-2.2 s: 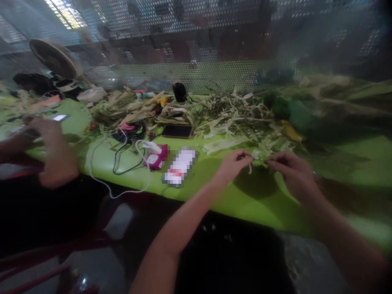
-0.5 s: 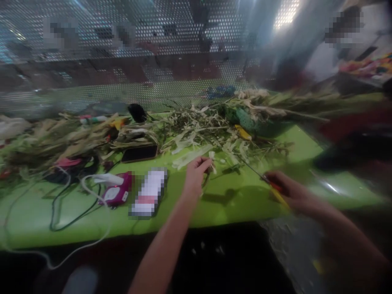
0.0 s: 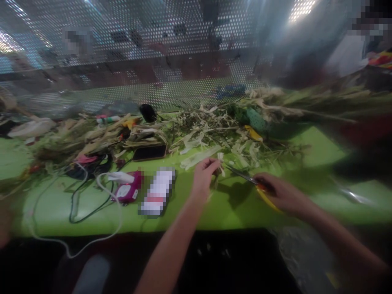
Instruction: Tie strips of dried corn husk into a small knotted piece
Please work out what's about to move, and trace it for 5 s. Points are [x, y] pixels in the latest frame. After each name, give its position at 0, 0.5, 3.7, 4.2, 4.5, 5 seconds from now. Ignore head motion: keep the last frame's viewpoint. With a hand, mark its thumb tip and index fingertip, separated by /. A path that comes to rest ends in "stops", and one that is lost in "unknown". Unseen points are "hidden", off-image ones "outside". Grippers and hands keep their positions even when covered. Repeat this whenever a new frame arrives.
small knotted corn husk piece: [220, 163] [222, 165] [244, 154] [242, 158] [240, 156] [225, 152]
yellow-handled scissors: [255, 183] [250, 179] [261, 143] [258, 143] [252, 145] [248, 151]
left hand: [221, 162]/[220, 165] [221, 164]/[220, 165] [247, 154]/[245, 154] [240, 160]/[240, 157] [238, 160]/[238, 158] [222, 148]/[222, 150]
right hand: [257, 193]/[252, 181] [252, 186]/[248, 174] [247, 149]/[253, 137] [245, 151]/[250, 140] [243, 155]/[245, 144] [242, 159]/[243, 147]

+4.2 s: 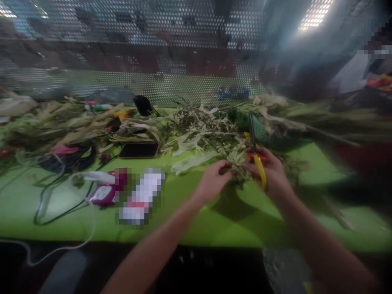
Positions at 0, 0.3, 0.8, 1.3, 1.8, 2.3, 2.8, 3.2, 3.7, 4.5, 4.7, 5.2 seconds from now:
small knotted corn husk piece: [238, 171] [236, 168] [221, 161] [209, 158] [212, 160] [213, 160] [225, 165] [229, 168] [230, 171] [231, 170] [230, 169] [212, 153]
yellow-handled scissors: [257, 157] [250, 158] [246, 164] [238, 171] [237, 174] [237, 174] [244, 162] [247, 161] [243, 165] [244, 164] [246, 162] [240, 171]
left hand: [236, 173]/[236, 169] [233, 172]/[234, 170] [218, 158]/[217, 159] [211, 155]/[211, 156] [215, 158]/[216, 160] [214, 158]/[214, 158] [219, 163]/[220, 156] [228, 170]/[225, 163] [232, 173]/[228, 168] [230, 174]/[229, 171] [227, 173]/[227, 172] [212, 154]/[209, 153]
right hand: [243, 164]/[248, 152] [239, 168]/[243, 155] [238, 172]/[241, 158] [233, 182]/[233, 167] [232, 180]/[231, 170] [233, 180]/[232, 171] [232, 171]/[238, 157] [234, 170]/[242, 155] [232, 170]/[240, 158] [234, 169]/[240, 156] [236, 168]/[243, 154] [232, 178]/[231, 166]

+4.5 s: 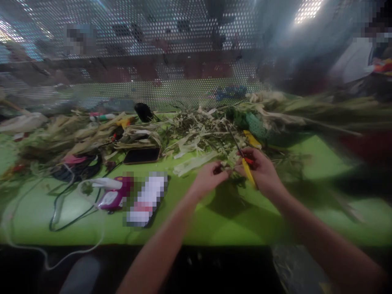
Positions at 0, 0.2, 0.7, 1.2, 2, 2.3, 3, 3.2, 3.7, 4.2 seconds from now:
small knotted corn husk piece: [231, 168] [230, 168] [212, 153] [217, 155] [217, 159] [228, 162] [226, 166] [216, 160] [209, 155] [209, 154]
yellow-handled scissors: [244, 162] [245, 160] [240, 168] [237, 175] [258, 151] [244, 158] [244, 165] [246, 162] [238, 172] [237, 173]
left hand: [230, 172]/[229, 170] [228, 172]/[227, 171] [211, 154]/[208, 153] [217, 159]/[214, 158] [211, 154]/[207, 155] [221, 159]/[215, 162] [227, 165]/[225, 167] [214, 155]/[212, 158] [206, 151]/[205, 153] [207, 152]/[207, 153]
right hand: [234, 168]/[239, 154] [235, 166]/[242, 152] [232, 176]/[231, 164] [228, 183]/[226, 172] [244, 159]/[248, 149] [233, 167]/[243, 153] [233, 169]/[240, 156] [234, 171]/[240, 158] [231, 179]/[230, 170] [230, 181]/[229, 173]

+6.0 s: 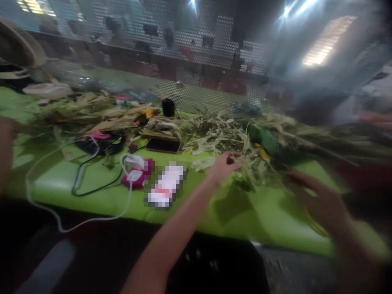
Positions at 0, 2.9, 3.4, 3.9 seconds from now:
yellow-handled scissors: [303, 204] hidden hidden [273, 190]

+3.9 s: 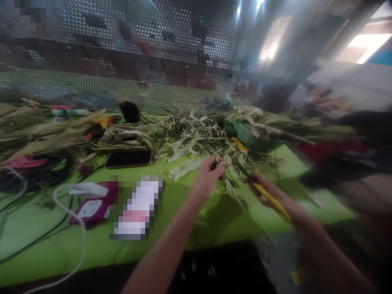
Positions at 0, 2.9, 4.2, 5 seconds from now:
yellow-handled scissors: [254, 184] hidden [280, 187] [280, 187]

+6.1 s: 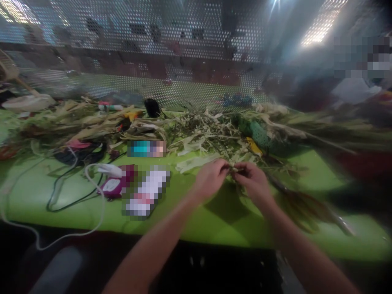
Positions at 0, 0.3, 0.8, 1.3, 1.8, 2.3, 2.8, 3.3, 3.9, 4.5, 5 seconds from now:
right hand: [232, 175]/[234, 168] [233, 172]/[235, 166] [235, 170]/[236, 170] [234, 171]/[235, 169] [237, 170]/[235, 171] [233, 172]/[239, 162] [233, 173]/[237, 163] [235, 170]/[236, 170] [234, 171]/[233, 169] [234, 170]/[236, 169] [231, 171]/[234, 165]

